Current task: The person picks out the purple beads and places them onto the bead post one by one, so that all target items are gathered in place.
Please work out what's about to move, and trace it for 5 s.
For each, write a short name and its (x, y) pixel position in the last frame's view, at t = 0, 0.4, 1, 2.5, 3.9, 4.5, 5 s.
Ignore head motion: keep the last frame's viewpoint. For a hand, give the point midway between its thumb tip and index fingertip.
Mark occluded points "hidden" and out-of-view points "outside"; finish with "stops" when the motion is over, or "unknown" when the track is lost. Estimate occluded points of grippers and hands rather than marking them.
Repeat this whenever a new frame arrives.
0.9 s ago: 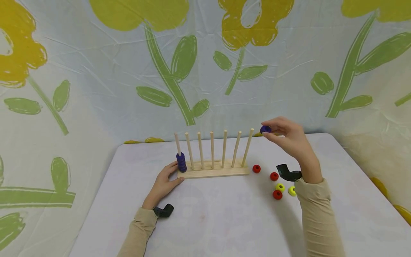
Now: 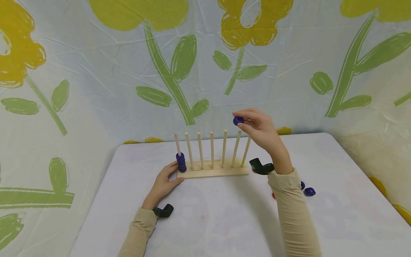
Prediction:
purple bead: (238, 121) (222, 121) (193, 122) (176, 138) (179, 152) stops
right hand: (237, 121) (220, 121) (191, 122) (175, 137) (184, 123) (211, 122) (243, 124)

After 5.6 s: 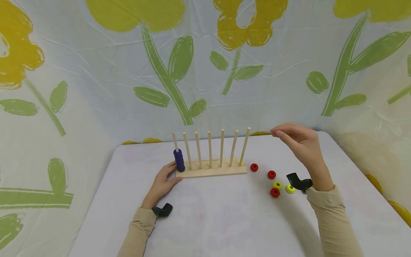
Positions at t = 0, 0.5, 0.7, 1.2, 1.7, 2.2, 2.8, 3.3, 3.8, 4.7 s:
purple bead: (297, 182) (297, 182) (297, 182) (297, 182) (297, 183) (296, 182) (296, 178) (296, 167) (289, 150) (260, 119)
right hand: (278, 135) (300, 154) (302, 163) (298, 180) (298, 183) (297, 182) (297, 179) (297, 168) (291, 151) (260, 120)

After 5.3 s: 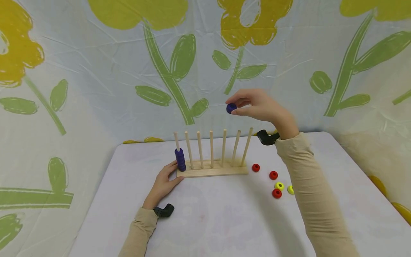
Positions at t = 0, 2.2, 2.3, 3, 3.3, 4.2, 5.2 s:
purple bead: (231, 108) (175, 133) (175, 134) (176, 139) (179, 147) stops
right hand: (231, 109) (175, 133) (175, 134) (175, 136) (176, 136) (191, 127) (258, 124)

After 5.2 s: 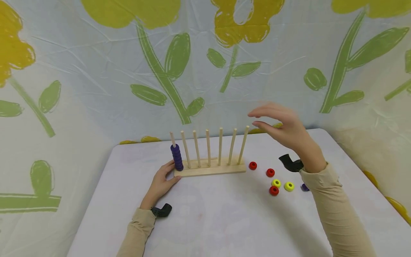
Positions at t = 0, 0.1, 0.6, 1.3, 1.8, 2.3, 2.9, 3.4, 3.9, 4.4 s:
purple bead: (305, 187) (305, 187) (305, 187) (305, 187) (304, 183) (304, 179) (303, 161) (295, 144) (279, 129) (259, 115)
right hand: (253, 122) (263, 124) (302, 145) (305, 182) (305, 187) (304, 182) (302, 164) (295, 146) (278, 128) (259, 116)

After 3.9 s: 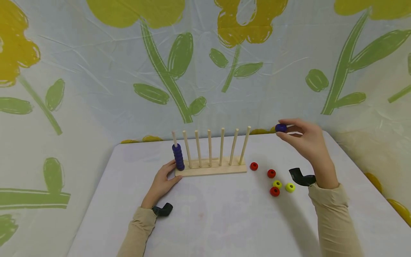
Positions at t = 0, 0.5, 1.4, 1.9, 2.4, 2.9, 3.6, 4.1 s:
purple bead: (281, 128) (261, 115) (218, 101) (193, 107) (179, 119) (173, 129) (174, 134) (176, 141)
right hand: (280, 128) (261, 116) (217, 103) (192, 107) (178, 119) (173, 130) stops

